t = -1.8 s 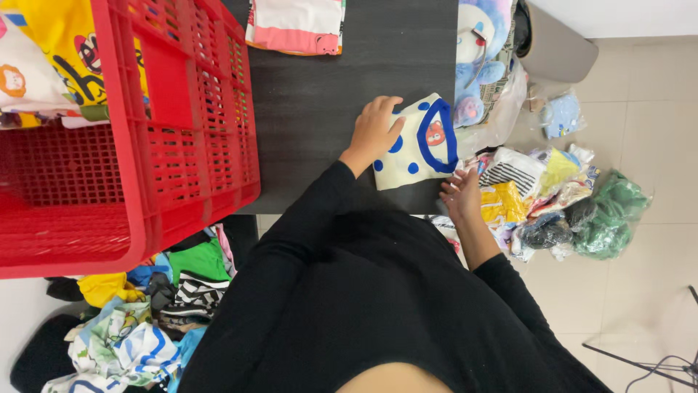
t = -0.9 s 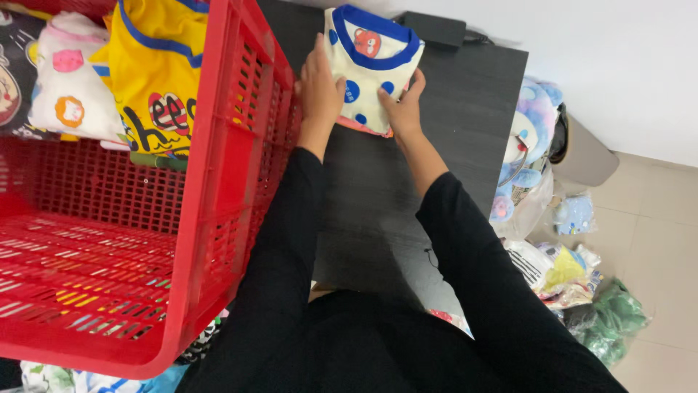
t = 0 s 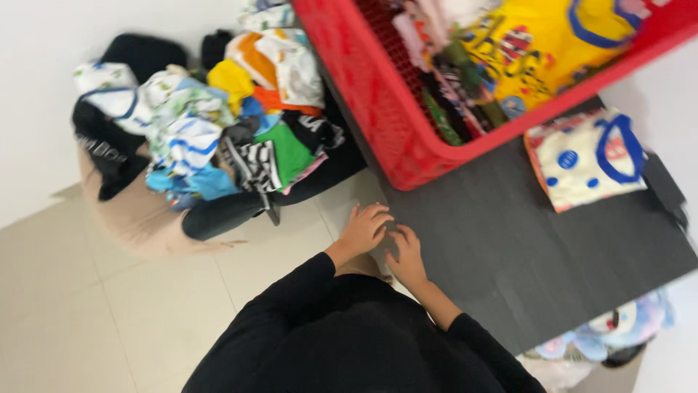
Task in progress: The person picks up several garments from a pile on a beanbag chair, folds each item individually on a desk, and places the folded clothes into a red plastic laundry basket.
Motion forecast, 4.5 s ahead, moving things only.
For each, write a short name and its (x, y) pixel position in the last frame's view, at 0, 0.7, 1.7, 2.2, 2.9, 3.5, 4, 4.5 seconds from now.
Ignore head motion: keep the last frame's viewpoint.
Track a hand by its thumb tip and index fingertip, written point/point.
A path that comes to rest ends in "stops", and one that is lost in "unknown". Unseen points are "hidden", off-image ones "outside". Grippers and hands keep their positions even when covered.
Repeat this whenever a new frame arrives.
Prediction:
white duck-print shirt: (294, 68) (294, 68) (263, 77) (243, 138) (419, 250) (598, 289) (646, 312) (650, 320)
left hand: (384, 231)/(391, 220) (196, 162)/(196, 156) (253, 96)/(256, 90) (189, 118)/(209, 109) (351, 245)/(352, 225) (583, 260)/(600, 236) (681, 222)/(655, 213) unknown
right hand: (389, 255)/(391, 234) (251, 188)/(248, 178) (295, 182)/(297, 174) (263, 100)/(232, 101) (458, 248)/(455, 229) outside outside outside

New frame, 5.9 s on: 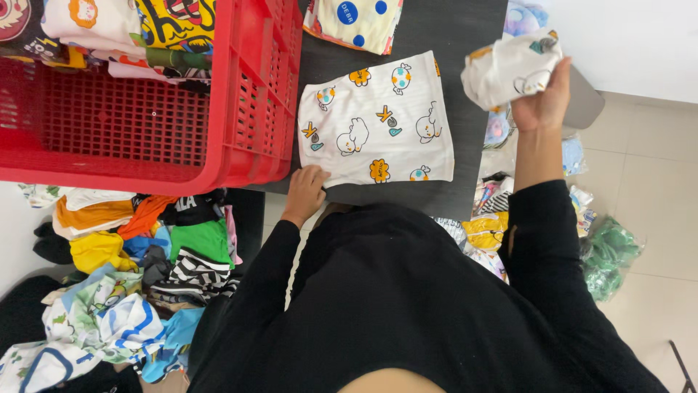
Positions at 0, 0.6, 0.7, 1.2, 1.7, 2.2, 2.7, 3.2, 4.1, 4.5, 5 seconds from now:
white duck-print shirt: (376, 120) (386, 141) (390, 140) (400, 134) (399, 134) (384, 146) (384, 146) (384, 146) (395, 140) (395, 140) outside
white duck-print shorts: (510, 69) (474, 61) (474, 61) (474, 61) (474, 61) (468, 59) (455, 106) (399, 158) hidden hidden hidden
left hand: (322, 189)/(328, 172) (321, 181)/(327, 177) (320, 173)/(325, 170) (336, 130)/(334, 109) (329, 126)/(334, 124) (367, 148)/(364, 122) (403, 150)/(391, 108) (353, 141)/(346, 123) (378, 146)/(369, 128) (397, 164)/(389, 145) (376, 22)/(390, 4)
right hand: (559, 62)/(538, 45) (454, 203)/(454, 198) (458, 196)/(459, 190) (453, 123)/(450, 102) (451, 144)/(448, 130) (457, 107)/(466, 88) (490, 78)/(480, 71) (461, 147)/(466, 145) (387, 157)/(397, 130) (407, 155)/(420, 138) (403, 158)/(404, 139)

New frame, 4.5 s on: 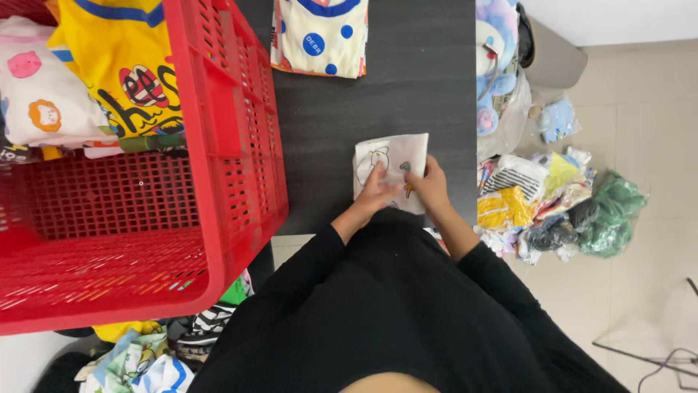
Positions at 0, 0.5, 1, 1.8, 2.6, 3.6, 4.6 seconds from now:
white duck-print shirt: (390, 170) (366, 13) outside (317, 22) hidden hidden hidden
green cartoon-print garment: (220, 286) (220, 286) (220, 286) (220, 286) (220, 286) (182, 336) (193, 302)
left hand: (396, 186)/(384, 165) (350, 50)/(361, 26) (327, 28)/(321, 11) (354, 184)/(354, 173) (197, 352)/(193, 349) (163, 349)/(164, 338) (222, 340)/(207, 323)
right hand: (404, 176)/(414, 155) (402, 183)/(399, 164) (417, 181)/(413, 166) (397, 220)/(388, 213) (228, 326)/(222, 321) (224, 343)/(223, 336) (196, 318)/(187, 303)

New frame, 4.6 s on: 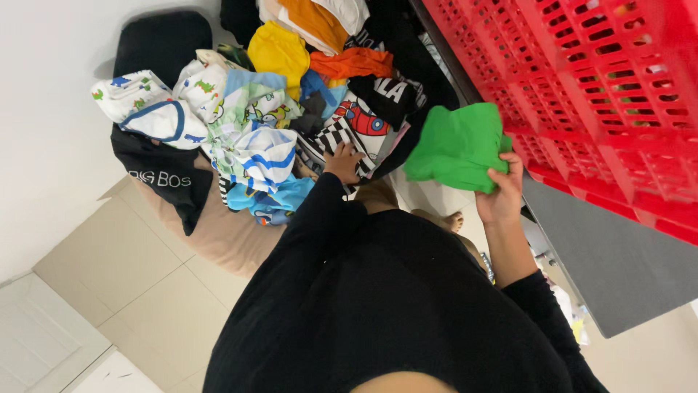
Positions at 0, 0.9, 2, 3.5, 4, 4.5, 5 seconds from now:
green cartoon-print garment: (458, 147) (377, 156) (422, 173) (415, 182) (561, 246) outside outside
beige BABY tank top: hidden hidden (313, 192) (262, 182) (524, 197) (594, 282) (597, 258)
black and gray cartoon-print garment: hidden hidden hidden (288, 176) (505, 232) (651, 242) (651, 240)
left hand: (358, 178)/(364, 154) (340, 141)/(383, 134) (363, 176)/(363, 169) (291, 217)/(267, 210) (485, 258)/(499, 236) (655, 236)/(664, 216) (683, 245)/outside
right hand: (488, 172)/(504, 155) (378, 264)/(350, 230) (437, 171)/(442, 139) (433, 202)/(434, 172) (598, 284)/(591, 253) outside outside

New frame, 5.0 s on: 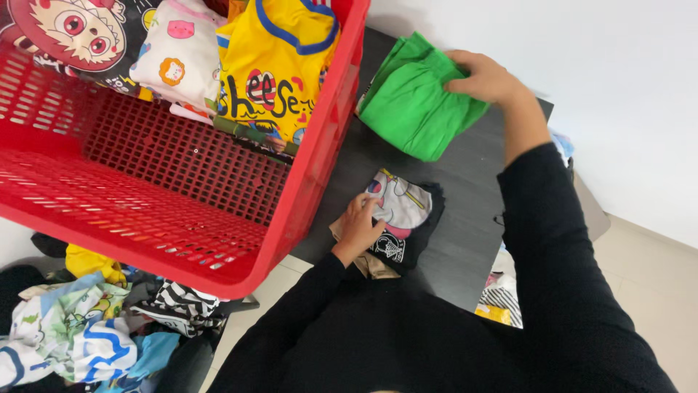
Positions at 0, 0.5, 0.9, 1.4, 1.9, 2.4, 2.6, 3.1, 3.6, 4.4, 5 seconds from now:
green cartoon-print garment: (420, 98) (405, 81) (393, 94) stops
beige BABY tank top: (369, 262) (369, 262) (369, 262) (366, 267) (379, 257) (408, 290) (413, 284) (448, 324) (431, 277) (392, 255) (392, 255)
navy shorts with white print: hidden hidden hidden hidden hidden hidden hidden (448, 217) (454, 221) (460, 226) (461, 146)
black and gray cartoon-print garment: (404, 216) (404, 216) (404, 216) (395, 227) (462, 211) (500, 191) (511, 168) stops
left hand: (382, 220)/(378, 200) (380, 217)/(368, 189) (371, 209)/(357, 188) (359, 216)/(359, 220) (367, 243)/(358, 232) (386, 291)/(371, 262) (396, 302)/(382, 266) (406, 316)/(407, 250) (390, 259)/(390, 246) (350, 280)/(354, 264) (365, 271)/(363, 263)
right hand: (452, 89)/(444, 59) (379, 133)/(385, 89) (378, 125)/(382, 74) (418, 218)/(427, 204) (498, 247)/(508, 248) (464, 237)/(447, 220) (436, 271)/(437, 256) (476, 283)/(468, 275) (474, 265)/(490, 249) (438, 254)/(454, 238) (404, 262)/(402, 225)

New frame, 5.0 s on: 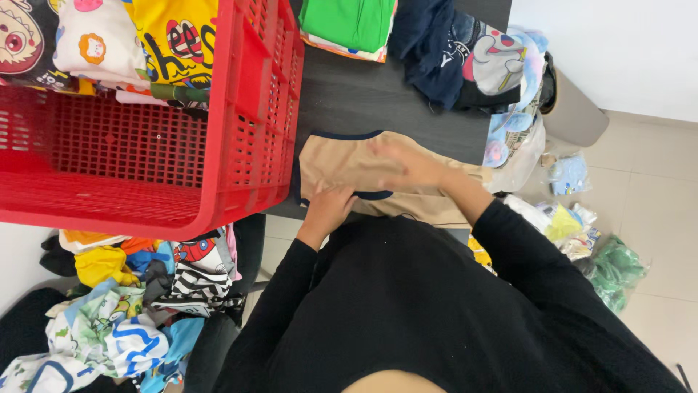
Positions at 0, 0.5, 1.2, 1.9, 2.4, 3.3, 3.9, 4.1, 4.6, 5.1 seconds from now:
beige BABY tank top: (382, 178) (417, 174) (406, 156) (402, 153) (414, 150) (425, 155) (411, 142) stops
navy shorts with white print: (428, 49) (428, 49) (428, 49) (428, 49) (428, 49) (428, 49) (428, 49) (428, 49) (425, 42) (368, 114)
left hand: (355, 200)/(352, 192) (327, 150)/(326, 147) (316, 215)/(308, 210) (323, 191)/(319, 182) (332, 156)/(327, 137) (327, 160)/(328, 161) (359, 169)/(356, 142) (345, 159)/(347, 132) (366, 140)/(364, 124) (333, 86)/(373, 80)
right hand: (389, 177)/(378, 140) (504, 181)/(499, 171) (508, 212)/(508, 206) (498, 166)/(515, 148) (499, 108)/(505, 98) (519, 139)/(523, 135) (417, 155)/(425, 127) (422, 142)/(428, 115) (426, 99)/(427, 74) (407, 208)/(398, 197)

